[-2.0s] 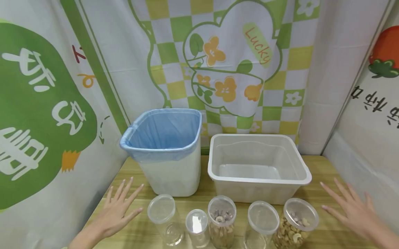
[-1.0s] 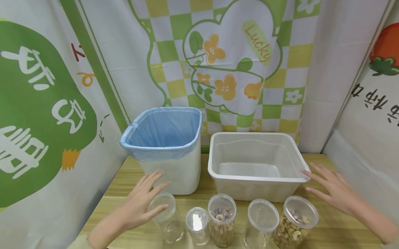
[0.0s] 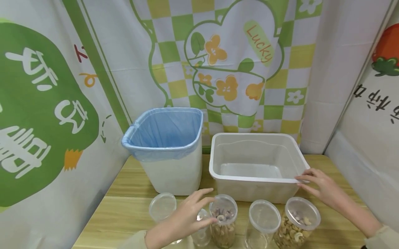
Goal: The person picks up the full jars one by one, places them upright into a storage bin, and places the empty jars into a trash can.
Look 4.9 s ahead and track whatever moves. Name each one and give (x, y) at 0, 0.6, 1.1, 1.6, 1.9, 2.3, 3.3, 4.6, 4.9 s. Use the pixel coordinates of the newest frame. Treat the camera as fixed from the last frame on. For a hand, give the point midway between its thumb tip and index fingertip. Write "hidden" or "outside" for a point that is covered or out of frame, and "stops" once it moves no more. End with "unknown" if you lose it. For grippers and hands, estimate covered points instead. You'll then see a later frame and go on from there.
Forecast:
slim clear jar of brown cashews: (223, 222) (223, 222) (223, 220) (225, 206) (225, 193) (230, 174) (236, 145) (233, 162) (233, 166)
left hand: (212, 208) (221, 211) (223, 207) (222, 189) (222, 176) (226, 151) (234, 125) (231, 151) (231, 154)

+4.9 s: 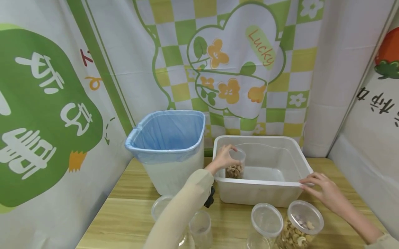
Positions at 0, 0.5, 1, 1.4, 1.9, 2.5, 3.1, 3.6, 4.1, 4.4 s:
left hand: (233, 157) (233, 156) (240, 154) (253, 165) (272, 187) (289, 208) (302, 216) (305, 219) stops

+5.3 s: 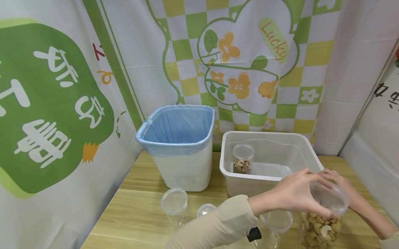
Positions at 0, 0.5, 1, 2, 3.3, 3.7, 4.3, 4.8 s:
wide clear jar of pale cashews: (324, 217) (321, 207) (310, 188) (282, 144) (271, 162) (271, 165) stops
left hand: (325, 200) (321, 187) (307, 160) (278, 125) (271, 153) (271, 157) (272, 158) (271, 153)

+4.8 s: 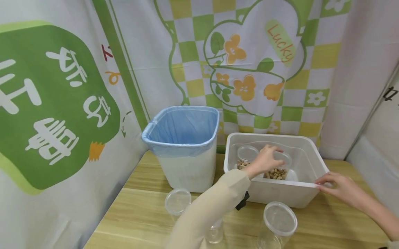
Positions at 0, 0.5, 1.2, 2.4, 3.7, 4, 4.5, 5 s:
wide empty clear jar: (276, 229) (276, 229) (276, 229) (276, 229) (274, 222) (272, 212) (268, 186) (259, 166)
left hand: (276, 156) (271, 154) (235, 146) (171, 143) (161, 145) stops
right hand: (308, 183) (298, 183) (286, 191) (272, 210) (269, 211) (270, 195) (271, 166) (266, 142)

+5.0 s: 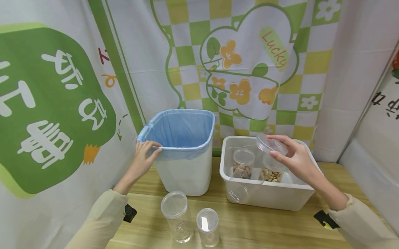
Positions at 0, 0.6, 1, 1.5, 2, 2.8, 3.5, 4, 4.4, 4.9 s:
wide empty clear jar: (254, 169) (245, 145) (237, 127) (221, 113) (207, 115) (197, 130) (187, 138) (180, 144) stops
right hand: (261, 144) (258, 118) (252, 100) (236, 87) (215, 91) (192, 112) (183, 125) (185, 137) (188, 152) (193, 179)

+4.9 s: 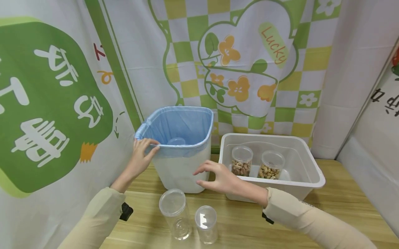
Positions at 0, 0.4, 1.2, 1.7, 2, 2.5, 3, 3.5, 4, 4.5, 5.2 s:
slim empty clear jar: (206, 225) (206, 225) (206, 225) (206, 225) (206, 225) (206, 216) (209, 192) (211, 175) (210, 157) (206, 140) (201, 125)
right hand: (191, 177) (195, 195) (197, 216) (197, 220) (197, 220) (199, 206) (202, 180) (205, 161) (206, 139) (204, 122) (202, 105)

